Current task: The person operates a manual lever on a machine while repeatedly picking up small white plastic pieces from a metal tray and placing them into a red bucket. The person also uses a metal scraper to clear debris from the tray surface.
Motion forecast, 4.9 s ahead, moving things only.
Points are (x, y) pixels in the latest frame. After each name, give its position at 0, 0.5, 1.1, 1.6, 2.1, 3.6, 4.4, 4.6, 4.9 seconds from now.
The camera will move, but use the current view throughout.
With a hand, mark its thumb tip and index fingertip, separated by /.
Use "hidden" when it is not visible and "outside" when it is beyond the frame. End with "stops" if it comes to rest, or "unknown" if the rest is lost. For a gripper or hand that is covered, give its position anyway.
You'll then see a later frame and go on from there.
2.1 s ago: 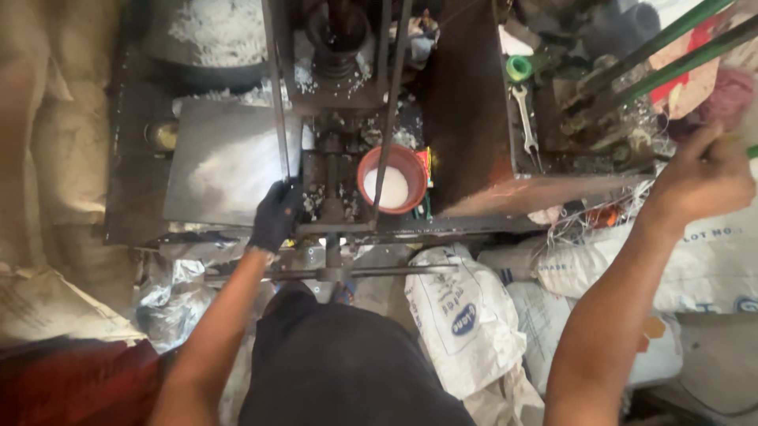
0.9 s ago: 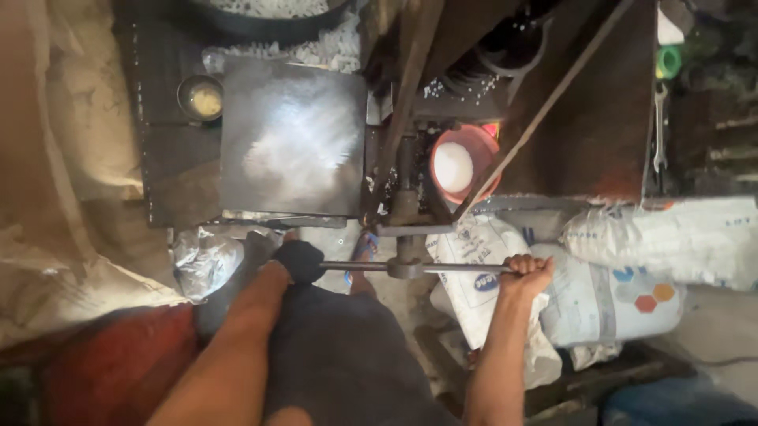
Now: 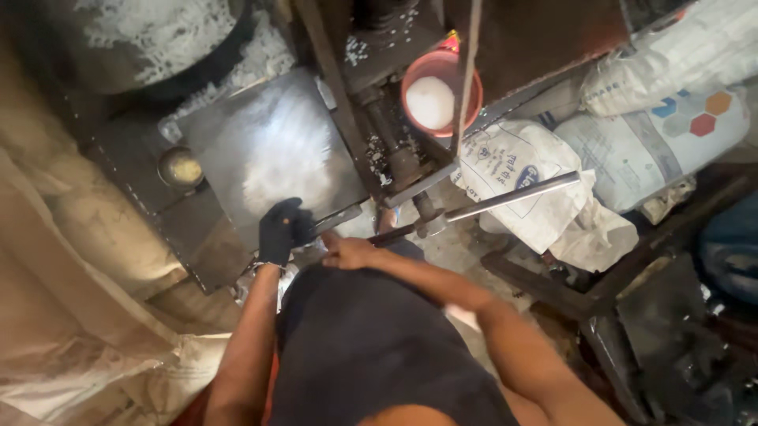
steel mold block with guide pins: hidden hidden hidden (274, 173) (277, 177) (259, 178) stops
flat steel mold plate: hidden hidden hidden (283, 181) (287, 185) (285, 190) (303, 167) (308, 135) hidden
left hand: (292, 208)/(298, 202) (328, 148)/(317, 141) (316, 137)/(294, 118) (286, 194)/(251, 174) (287, 195)/(254, 177) (250, 226)/(256, 224) (310, 180)/(299, 169) (318, 140)/(310, 124) (331, 103)/(327, 98)
right hand: (322, 261)/(322, 252) (386, 82)/(383, 83) (379, 94)/(375, 94) (369, 80)/(371, 74) (374, 78)/(380, 75) (271, 211)/(295, 154) (364, 191)/(362, 183) (402, 151)/(402, 143) (405, 146)/(406, 138)

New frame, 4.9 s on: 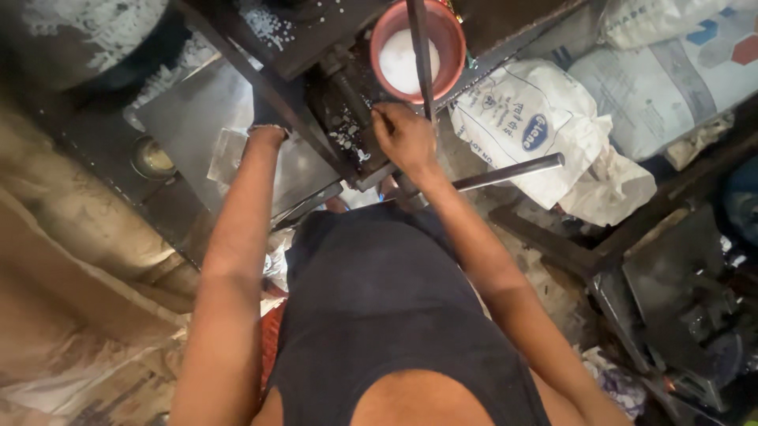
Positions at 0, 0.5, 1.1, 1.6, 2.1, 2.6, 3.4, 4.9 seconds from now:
steel mold block with guide pins: (227, 156) (243, 155) (260, 158) (285, 151) (247, 161) (247, 164) (228, 162) (246, 160)
left hand: (301, 72)/(296, 67) (256, 180)/(231, 130) (244, 138)/(260, 130) (298, 164)/(282, 121) (247, 167)/(216, 128) (215, 146)/(219, 139) (203, 166)/(199, 158) (326, 150)/(314, 137)
right hand: (376, 116)/(378, 107) (393, 111)/(391, 96) (383, 108)/(388, 108) (381, 114)/(386, 113) (335, 166)/(334, 156) (265, 165)/(269, 170) (306, 164)/(303, 166) (384, 115)/(395, 126)

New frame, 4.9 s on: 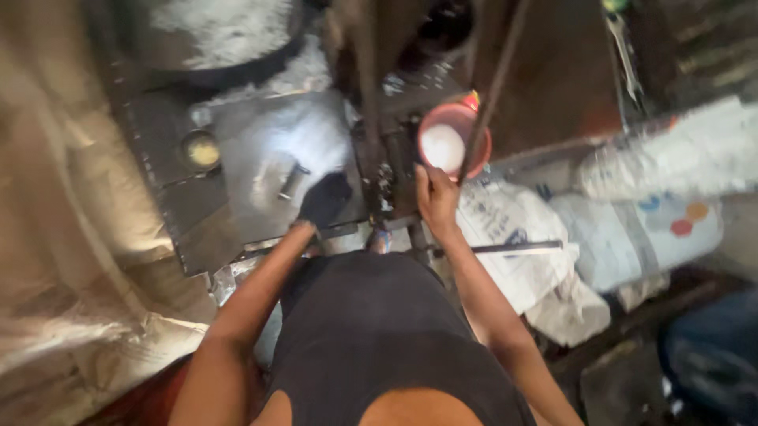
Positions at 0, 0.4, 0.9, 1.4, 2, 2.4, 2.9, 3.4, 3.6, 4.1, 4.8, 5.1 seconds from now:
steel T-bar screw handle: (429, 252) (429, 252) (429, 252) (429, 252) (429, 252) (429, 252) (429, 252) (429, 252) (414, 253) (398, 248) (412, 245) (412, 244)
steel mold block with guide pins: (280, 179) (280, 179) (280, 179) (273, 171) (307, 132) (338, 101) hidden hidden hidden hidden hidden hidden
flat steel mold plate: hidden hidden (317, 181) (286, 180) (317, 140) (343, 110) hidden hidden hidden hidden hidden hidden
left hand: (349, 186)/(340, 173) (359, 124)/(352, 114) (319, 202)/(306, 186) (265, 186)/(251, 167) (313, 160)/(294, 126) (344, 121)/(325, 93) (362, 110)/(351, 96) (327, 141)/(332, 138) (295, 193)/(300, 189) (331, 260)/(333, 248) (360, 274)/(340, 254) (349, 276)/(340, 266)
right hand: (415, 167)/(420, 179) (414, 163)/(421, 172) (347, 210)/(349, 189) (286, 190)/(304, 162) (402, 175)/(405, 171) (405, 173)/(409, 170) (406, 175)/(409, 172) (429, 197)/(431, 193) (459, 247)/(464, 238) (421, 233)/(410, 233) (524, 187)/(531, 200) (517, 185)/(524, 195)

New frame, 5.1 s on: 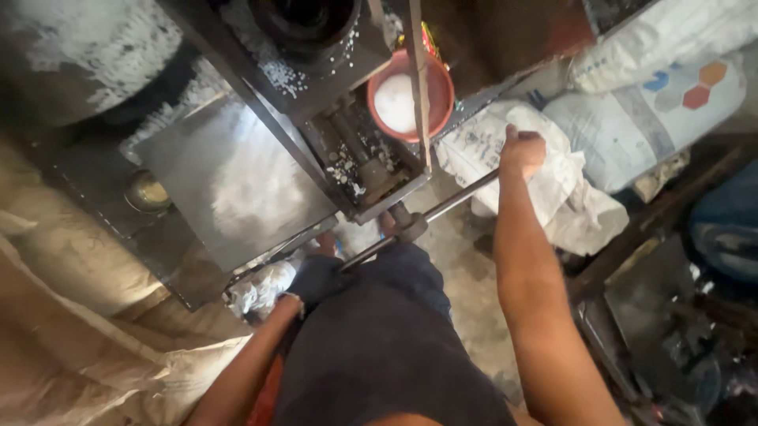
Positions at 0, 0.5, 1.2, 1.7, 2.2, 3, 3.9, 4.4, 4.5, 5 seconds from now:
left hand: (352, 278)/(342, 267) (353, 177)/(348, 167) (349, 169)/(354, 163) (354, 169)/(358, 162) (355, 169)/(358, 163) (356, 173)/(359, 165) (347, 173)/(343, 167) (340, 180)/(340, 168) (339, 182)/(341, 170) (349, 179)/(347, 170)
right hand: (508, 130)/(519, 139) (591, 84)/(603, 77) outside outside outside outside outside outside outside (615, 21)/(619, 17)

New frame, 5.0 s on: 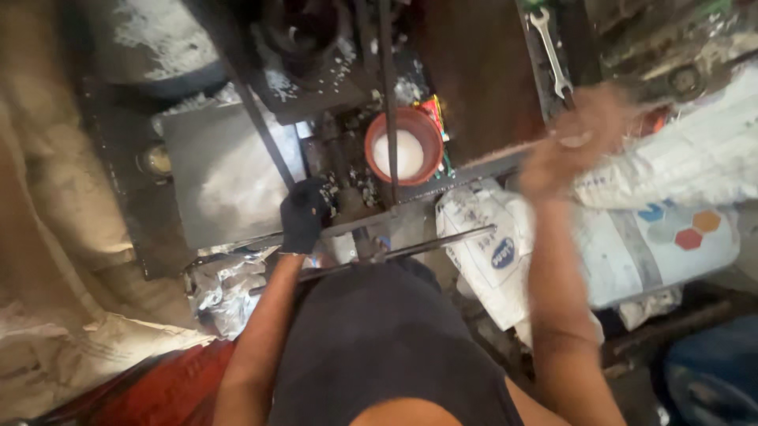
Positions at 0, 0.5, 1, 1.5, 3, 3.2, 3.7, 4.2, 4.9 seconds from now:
handful of white plastic pellets: hidden hidden (398, 142) (430, 127) (284, 39) stops
left hand: (316, 190)/(319, 183) (320, 186)/(319, 175) (314, 182)/(316, 176) (313, 189)/(318, 182) (321, 194)/(322, 180) (317, 194)/(321, 182) (312, 191)/(314, 180) (297, 283)/(286, 274) (300, 281)/(293, 281)
right hand: (565, 114)/(571, 112) (381, 158)/(380, 148) (389, 132)/(390, 146) (432, 101)/(432, 116) outside (479, 4)/(456, 38) (417, 137)/(408, 130) (502, 198)/(488, 203) (516, 214)/(500, 231)

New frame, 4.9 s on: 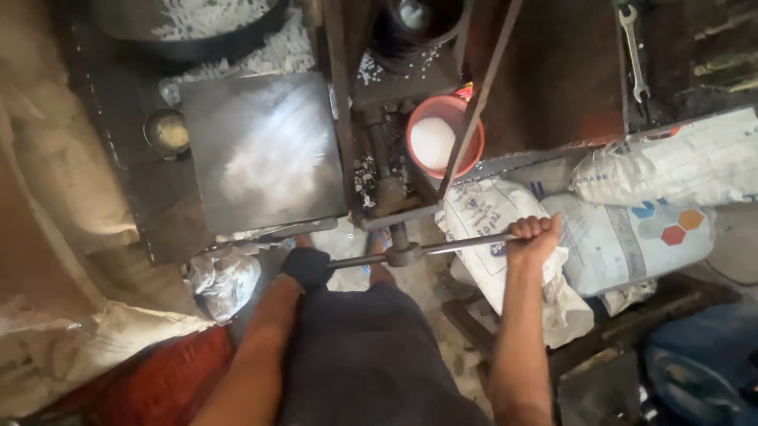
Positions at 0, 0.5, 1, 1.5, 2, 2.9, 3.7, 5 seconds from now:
flat steel mold plate: hidden hidden hidden hidden hidden (253, 184) (277, 192) hidden
left hand: (330, 268)/(321, 268) (337, 244)/(337, 240) (274, 203)/(283, 201) (324, 161)/(324, 154) (346, 114)/(337, 94) (216, 203)/(208, 195) (282, 207)/(272, 185) (270, 202)/(241, 149)
right hand: (561, 213)/(544, 228) (300, 301)/(293, 297) (346, 253)/(319, 240) (408, 118)/(415, 103) (394, 105)/(387, 107) (247, 210)/(268, 161) (284, 229)/(288, 202) (390, 173)/(396, 171)

